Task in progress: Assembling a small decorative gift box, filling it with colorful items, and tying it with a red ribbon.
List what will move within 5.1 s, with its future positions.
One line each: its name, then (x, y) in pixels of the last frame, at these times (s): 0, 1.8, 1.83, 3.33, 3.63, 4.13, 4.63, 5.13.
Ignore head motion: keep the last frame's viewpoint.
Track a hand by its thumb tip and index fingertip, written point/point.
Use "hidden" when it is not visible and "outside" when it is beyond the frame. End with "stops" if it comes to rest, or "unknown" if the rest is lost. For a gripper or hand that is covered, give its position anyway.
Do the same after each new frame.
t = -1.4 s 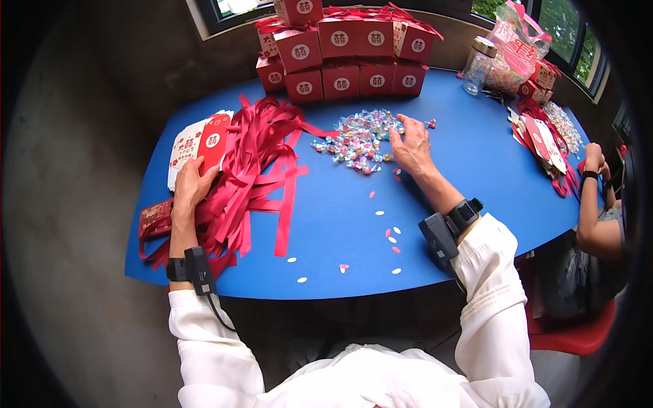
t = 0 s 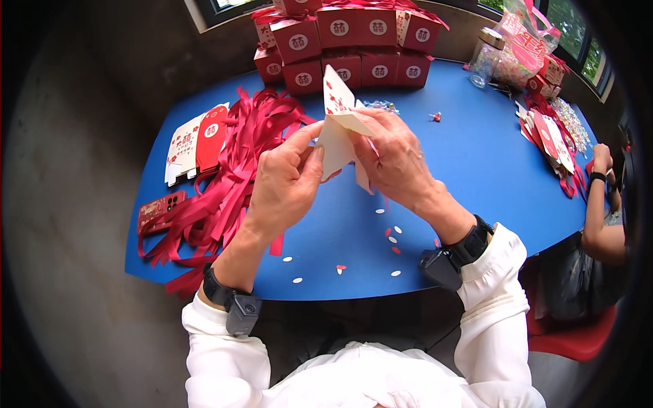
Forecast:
red and cream paper gift box: (342, 128) (353, 136) (352, 136) (345, 173) (346, 172) (338, 168) (342, 163) (352, 170)
left hand: (322, 149)/(325, 121) (340, 169)/(308, 108) (342, 170)/(306, 107) (321, 176)/(328, 162) (323, 167)/(326, 164) (313, 158)/(304, 154) (331, 169)/(324, 142) (347, 220)/(344, 166)
right hand: (349, 140)/(346, 111) (379, 139)/(399, 156) (379, 144)/(400, 156) (355, 146)/(343, 128) (354, 146)/(333, 127) (362, 147)/(356, 134) (378, 142)/(354, 121) (366, 129)/(360, 98)

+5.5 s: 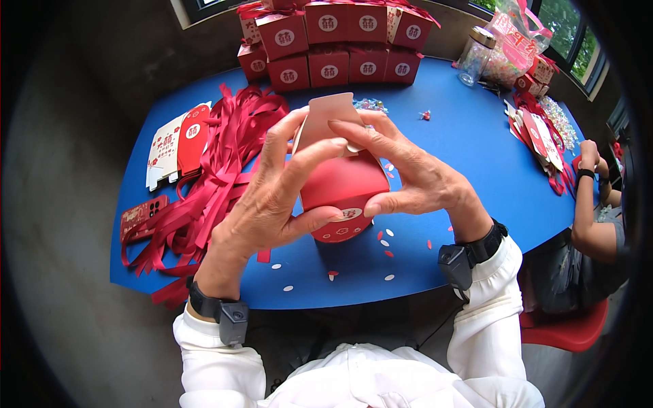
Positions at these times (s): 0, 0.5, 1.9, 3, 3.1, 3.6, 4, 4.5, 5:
red and cream paper gift box: (342, 175) (342, 171) (338, 180) (339, 183) (335, 192) (332, 192) (335, 192) (335, 194) (338, 187)
left hand: (340, 219)/(329, 142) (328, 210)/(303, 125) (330, 206)/(318, 151) (332, 215)/(321, 171) (325, 212)/(308, 153) (323, 215)/(314, 166) (327, 217)/(319, 168) (328, 226)/(320, 148) (329, 227)/(318, 140)
right hand: (361, 222)/(333, 125) (353, 209)/(332, 135) (354, 215)/(334, 143) (352, 222)/(352, 103) (348, 221)/(336, 123) (351, 222)/(331, 162) (352, 234)/(331, 172) (355, 244)/(322, 161) (349, 223)/(349, 167)

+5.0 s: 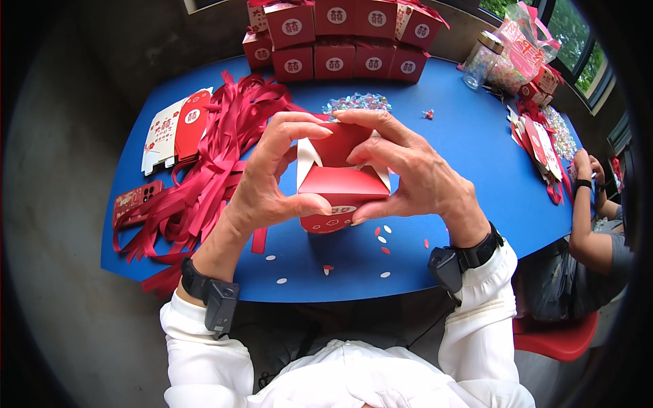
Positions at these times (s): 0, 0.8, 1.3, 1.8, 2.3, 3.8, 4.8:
red and cream paper gift box: (342, 178) (315, 134) (370, 147) (378, 157) (378, 165) (346, 167) (317, 158)
left hand: (331, 219)/(324, 129) (294, 163)/(262, 79) (346, 197)/(301, 90) (359, 216)/(313, 107) (349, 221)/(302, 117) (308, 188)/(306, 137) (314, 210)/(303, 132)
right hand: (350, 216)/(354, 159) (362, 157)/(381, 89) (394, 177)/(393, 143) (402, 187)/(387, 170) (405, 186)/(390, 179) (384, 116)/(356, 133) (383, 150)/(384, 133)

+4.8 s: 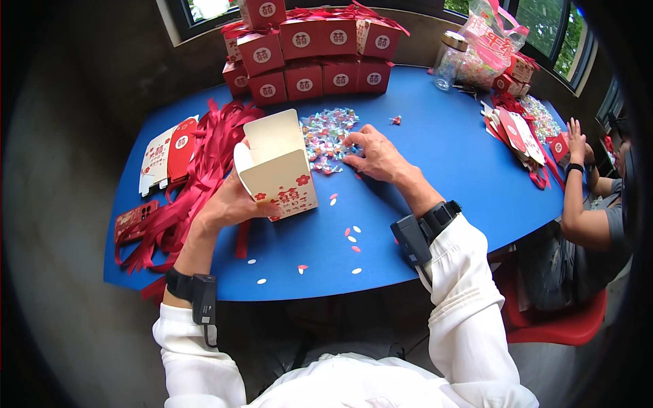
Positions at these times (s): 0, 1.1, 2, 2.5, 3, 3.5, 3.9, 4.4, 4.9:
pinch of blue and yellow wrapped candies: (349, 151) (280, 127) (286, 142) hidden hidden hidden hidden hidden hidden
orange wrapped candy: hidden hidden hidden hidden (326, 154) (320, 103) hidden hidden hidden
pinch of colorful wrapped candies: hidden hidden hidden hidden hidden hidden hidden (326, 151) (340, 147)
left hand: (279, 213)/(267, 147) (280, 221)/(247, 134) stops
right hand: (344, 157)/(344, 142) (280, 137)/(268, 121) (281, 149)/(263, 124) (318, 157)/(317, 143) (326, 158)/(324, 150) (317, 112)/(314, 107) (278, 151)/(264, 134) (325, 157)/(325, 143) (337, 148)/(339, 144)

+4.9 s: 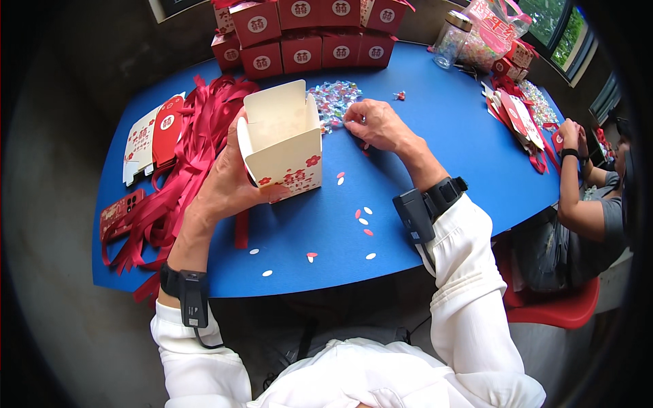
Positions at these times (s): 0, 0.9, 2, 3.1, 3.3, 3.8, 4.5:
red and cream paper gift box: (283, 144) (284, 143) (284, 142) (261, 136) stops
left hand: (284, 196)/(251, 108) (283, 197)/(254, 109) (281, 194)/(252, 106) (266, 179)/(234, 106) stops
right hand: (346, 122)/(348, 118) (351, 126)/(358, 122) (321, 87)/(305, 70) (334, 141)/(332, 131) (349, 145)/(346, 135) (323, 128)/(316, 117) (318, 143)/(312, 135)

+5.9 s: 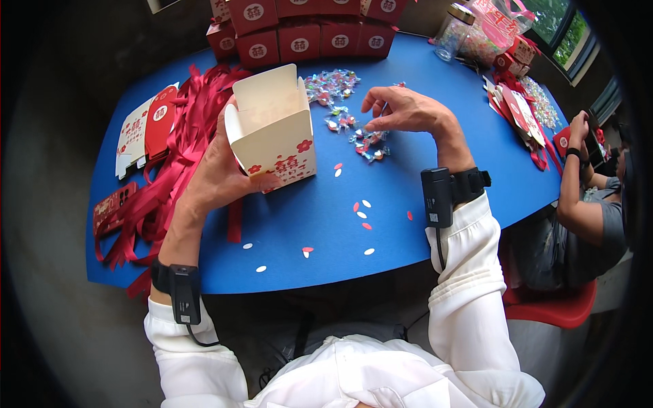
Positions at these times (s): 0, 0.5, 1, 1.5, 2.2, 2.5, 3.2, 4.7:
red and cream paper gift box: (273, 131) (274, 130) (274, 130) (271, 131) (278, 131) (279, 132) (280, 135) (285, 138)
handful of colorful wrapped candies: (370, 146) (370, 146) (371, 131) (370, 125) (364, 79) (292, 112) hidden hidden
small bunch of shiny wrapped candies: (340, 120) (340, 120) (340, 120) (340, 120) (340, 120) hidden hidden (334, 57)
left hand: (277, 185)/(244, 97) (273, 183)/(245, 100) (274, 184)/(246, 101) (277, 186)/(245, 99) (277, 191)/(247, 96) (278, 192)/(246, 91) (279, 198)/(248, 97) (284, 201)/(255, 100)
right hand: (361, 125)/(363, 107) (359, 131)/(360, 110) (365, 145)/(366, 121) (370, 136)/(366, 112) (350, 88)/(357, 83) (298, 116)/(293, 99) (306, 109)/(307, 95) (317, 78)/(321, 62)

